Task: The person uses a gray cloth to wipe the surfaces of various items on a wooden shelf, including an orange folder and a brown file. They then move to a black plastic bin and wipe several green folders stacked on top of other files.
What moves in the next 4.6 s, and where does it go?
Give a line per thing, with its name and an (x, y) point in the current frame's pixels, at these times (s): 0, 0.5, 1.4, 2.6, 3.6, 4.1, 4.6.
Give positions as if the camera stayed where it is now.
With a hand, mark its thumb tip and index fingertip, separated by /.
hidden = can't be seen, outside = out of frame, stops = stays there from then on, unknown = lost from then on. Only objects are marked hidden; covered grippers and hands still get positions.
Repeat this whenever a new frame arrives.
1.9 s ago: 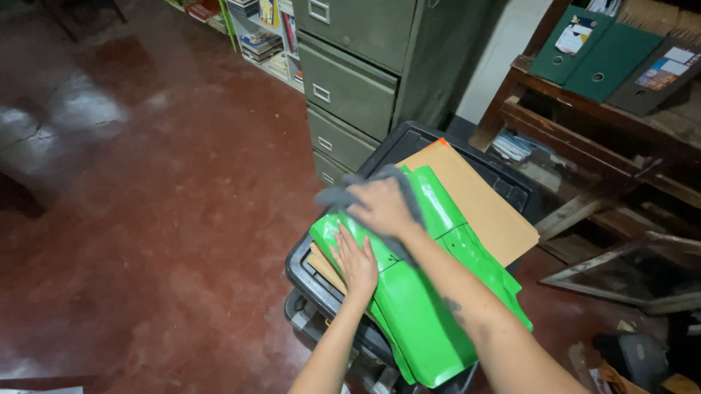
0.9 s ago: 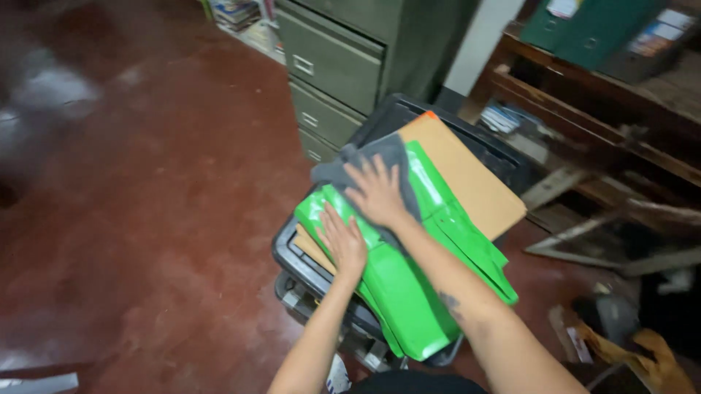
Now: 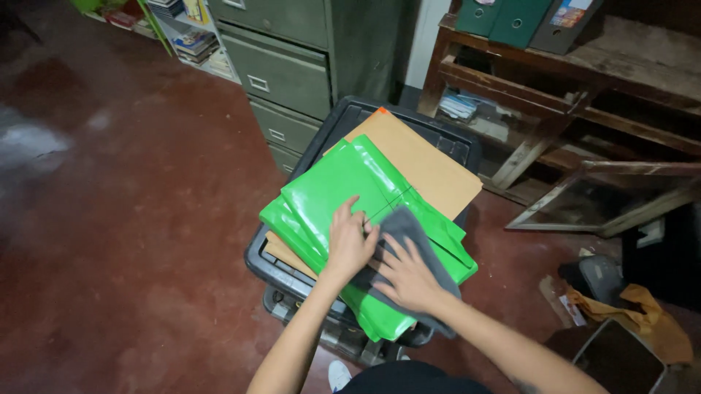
gray cloth: (407, 260) (333, 164) (373, 271) (478, 237) (319, 257) (421, 293) (439, 241)
green folder with black cord: (370, 224) (370, 224) (370, 224) (374, 218) (375, 226) (350, 215) (350, 215)
left hand: (378, 230)/(367, 233) (347, 219)/(337, 221) (358, 206)/(353, 180) (321, 195)/(311, 180) (316, 202)/(307, 190) (372, 220)/(367, 192) (372, 219)/(365, 207)
right hand: (372, 285)/(368, 259) (311, 178)/(309, 150) (337, 293)/(337, 260) (448, 221)/(467, 207) (308, 282)/(291, 245) (401, 289)/(416, 265) (401, 218)/(420, 209)

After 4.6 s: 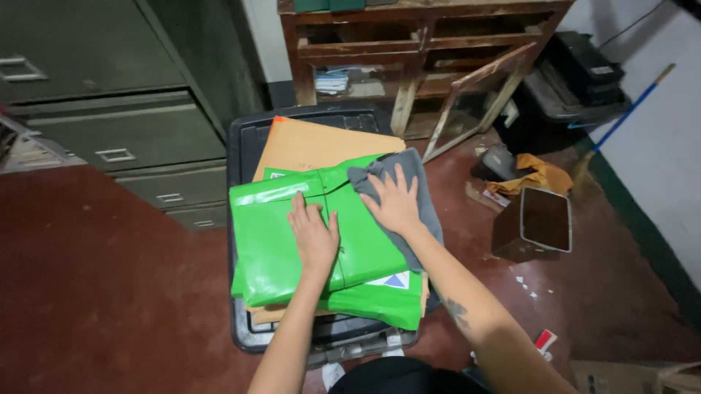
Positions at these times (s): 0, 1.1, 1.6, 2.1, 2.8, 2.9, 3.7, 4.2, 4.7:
gray cloth: (401, 197) (400, 179) (398, 187) (414, 256) (331, 188) (332, 185) (404, 223) (429, 260) (499, 350)
green folder with black cord: (326, 230) (326, 230) (326, 230) (326, 230) (326, 230) (326, 230) (325, 221) (340, 240) (440, 265)
left hand: (334, 214)/(321, 208) (316, 204)/(314, 205) (317, 211)/(310, 188) (327, 212)/(319, 196) (300, 237)/(292, 228) (264, 242)/(243, 233) (263, 237)/(249, 233) (280, 225)/(255, 219) (373, 225)/(358, 198)
right hand: (359, 198)/(368, 179) (374, 192)/(379, 171) (379, 206)/(392, 175) (398, 264)/(405, 247) (290, 183)/(294, 157) (292, 178)/(294, 154) (378, 209)/(385, 183) (424, 221)/(437, 221) (519, 295)/(508, 290)

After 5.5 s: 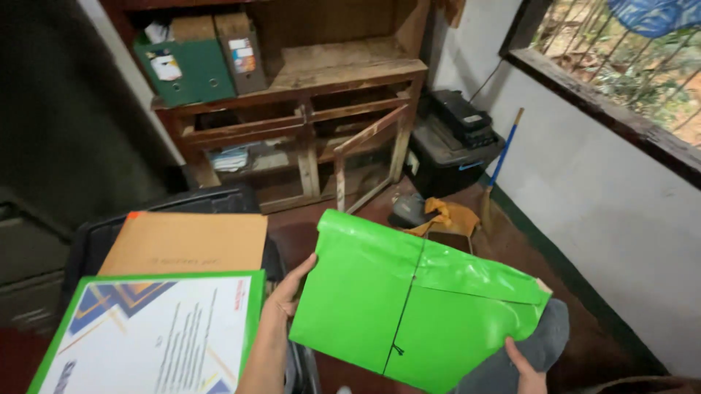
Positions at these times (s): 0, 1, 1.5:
gray cloth: (528, 352) (474, 212) (440, 154)
green folder with black cord: (414, 301) (414, 166) (375, 115)
left hand: (314, 257)/(331, 264) (360, 194)/(378, 202) (338, 151)/(355, 157)
right hand: (510, 339)/(524, 325) (467, 195)/(480, 200) (424, 151)/(441, 145)

